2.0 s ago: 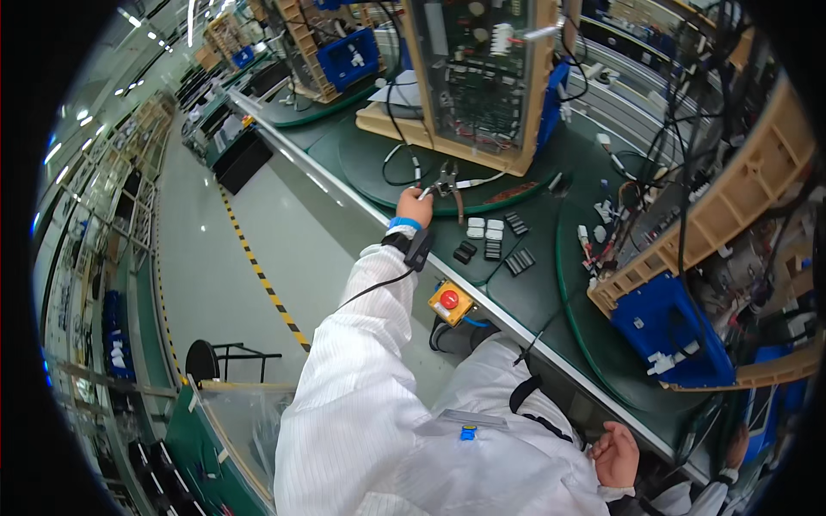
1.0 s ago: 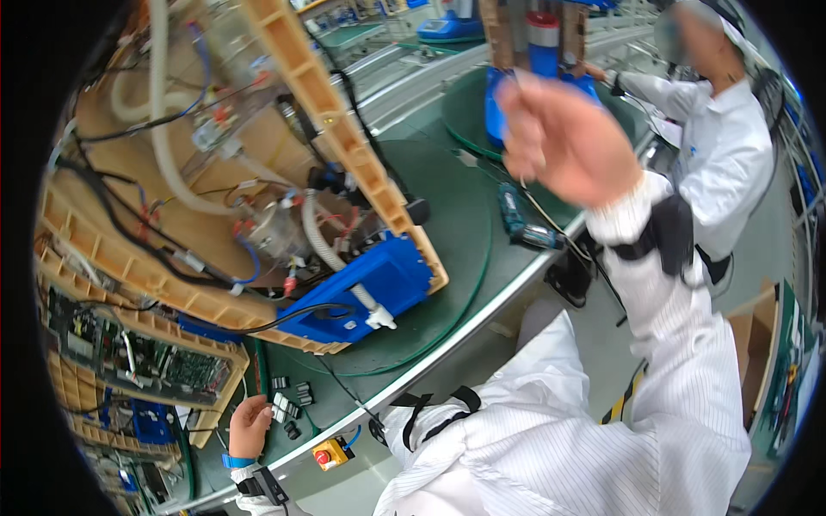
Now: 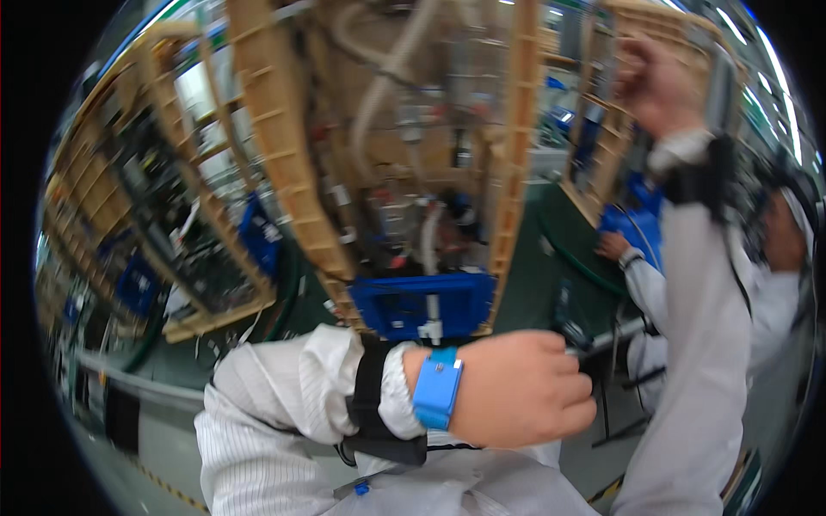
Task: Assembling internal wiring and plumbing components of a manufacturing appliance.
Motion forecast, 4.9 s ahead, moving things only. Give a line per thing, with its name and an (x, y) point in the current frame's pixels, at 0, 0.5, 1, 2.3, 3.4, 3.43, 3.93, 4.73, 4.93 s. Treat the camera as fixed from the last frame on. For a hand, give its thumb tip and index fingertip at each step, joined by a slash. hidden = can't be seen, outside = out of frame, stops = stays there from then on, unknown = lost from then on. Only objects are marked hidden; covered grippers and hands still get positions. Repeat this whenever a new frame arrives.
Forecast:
left hand: (554, 422)/(578, 402) (350, 190)/(358, 183) (350, 192)/(360, 185) (370, 42)/(390, 31) (405, 90)/(398, 94) (407, 91)/(400, 97) (407, 114)/(375, 106) (426, 136)/(394, 104) (428, 127)/(401, 100)
right hand: (631, 37)/(619, 42) (496, 83)/(510, 79) (498, 93)/(510, 85) (480, 104)/(488, 93) stops

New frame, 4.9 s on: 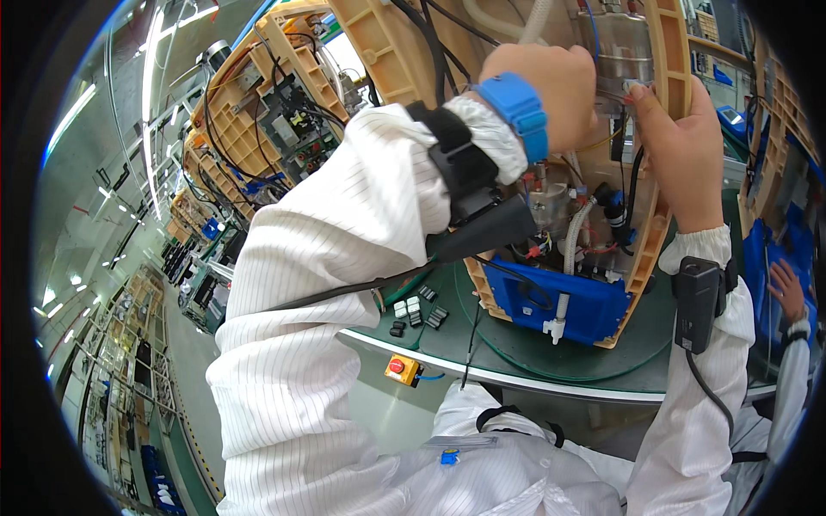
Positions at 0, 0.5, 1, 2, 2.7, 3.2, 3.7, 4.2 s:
black cable with blue lead: hidden (550, 71) (552, 72) (564, 76) (582, 86) (574, 76) (548, 65) (515, 53)
left hand: (586, 113)/(557, 79) (544, 82)/(546, 50) (559, 106)/(561, 66) (549, 86)/(540, 69) (576, 115)/(566, 77) (545, 82)/(553, 65) (531, 67)/(538, 34) outside
right hand: (639, 88)/(647, 79) (638, 90)/(645, 79) (639, 89)/(646, 78) (636, 89)/(645, 81) (639, 90)/(646, 83) (642, 90)/(652, 83) (643, 96)/(654, 99) (645, 100)/(657, 101)

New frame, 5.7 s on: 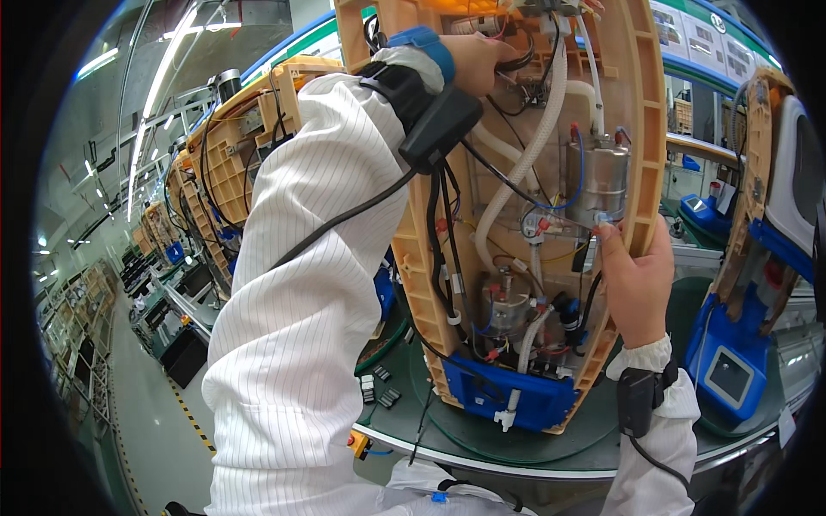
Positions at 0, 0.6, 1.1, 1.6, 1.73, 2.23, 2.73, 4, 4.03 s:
left hand: (499, 82)/(512, 65) (484, 92)/(484, 73) (486, 90)/(484, 73) (453, 293)/(485, 276) (451, 310)/(481, 291) (452, 198)/(477, 191) (450, 208)/(464, 205) (473, 230)/(496, 216) (474, 232)/(497, 219)
right hand: (607, 228)/(617, 223) (607, 228)/(617, 221) (613, 221)/(619, 220) (611, 225)/(616, 220) (616, 230)/(624, 222) (503, 284)/(499, 271) (489, 284)/(486, 287) (536, 257)/(520, 222) (538, 269)/(523, 235)

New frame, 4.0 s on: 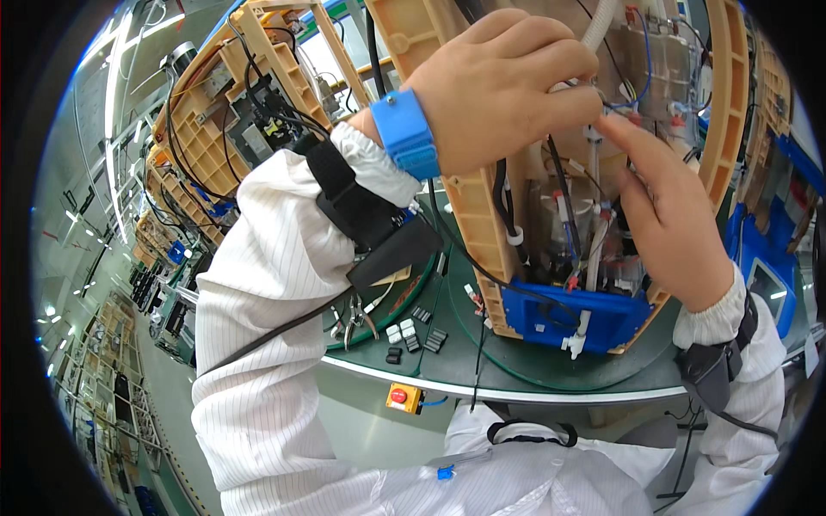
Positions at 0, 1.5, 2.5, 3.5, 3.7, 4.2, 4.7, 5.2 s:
left hand: (544, 128)/(576, 107) (516, 168)/(504, 161) (517, 196)/(509, 193) (520, 217)/(519, 210) (509, 218)/(504, 213) (532, 209)/(534, 202) (391, 344)/(387, 337) (400, 345)/(392, 336)
right hand: (632, 168)/(609, 127) (519, 237)/(510, 231) (616, 393)/(609, 398) (525, 90)/(527, 90) (589, 124)/(575, 101) (653, 386)/(649, 385) (667, 423)/(663, 425) (668, 419)/(666, 423)

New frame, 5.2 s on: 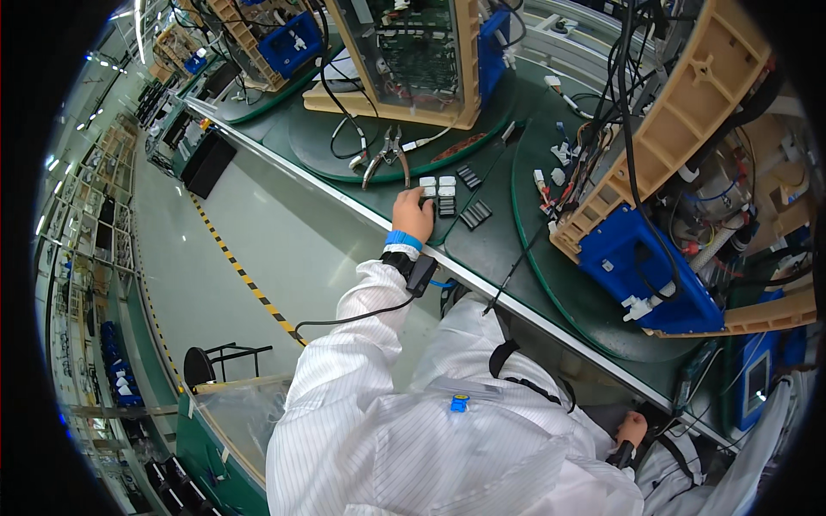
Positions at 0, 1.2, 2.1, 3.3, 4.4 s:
white clip-on ferrite core: (427, 187) (437, 168) (684, 350) (704, 216) (718, 209)
left hand: (429, 201)/(423, 187) (434, 173)/(434, 156) (695, 218)/(711, 176) (680, 201)/(710, 182) (682, 210)/(720, 187)
right hand: (631, 413)/(627, 415) (622, 411)/(619, 411) (694, 353)/(687, 323) (699, 223)/(692, 205) (710, 203)/(701, 194)

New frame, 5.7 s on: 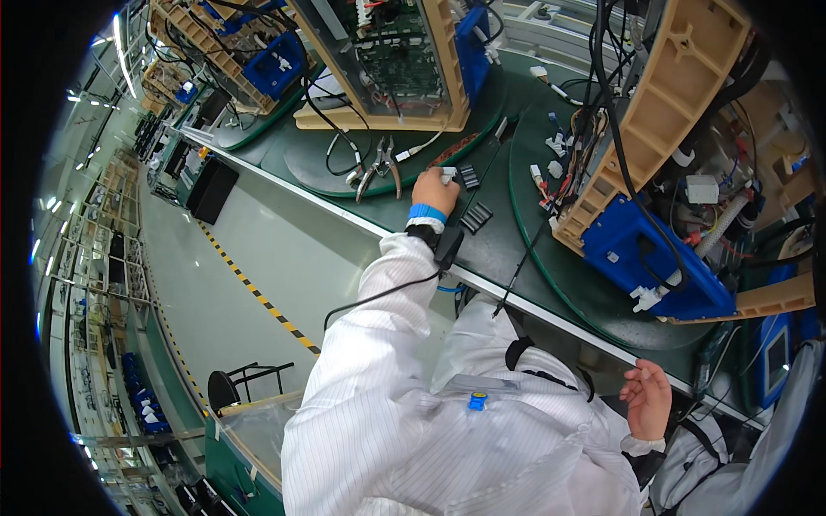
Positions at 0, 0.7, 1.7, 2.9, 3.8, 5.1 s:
white clip-on ferrite core: (448, 174) (588, 289) (726, 95) (724, 73) (706, 57) (746, 98)
black cable with blue lead: hidden hidden hidden (768, 82) (743, 61) (694, 48)
left hand: (451, 183)/(440, 169) (654, 333)/(650, 322) unknown
right hand: (648, 370)/(641, 364) (656, 350)/(668, 308) unknown

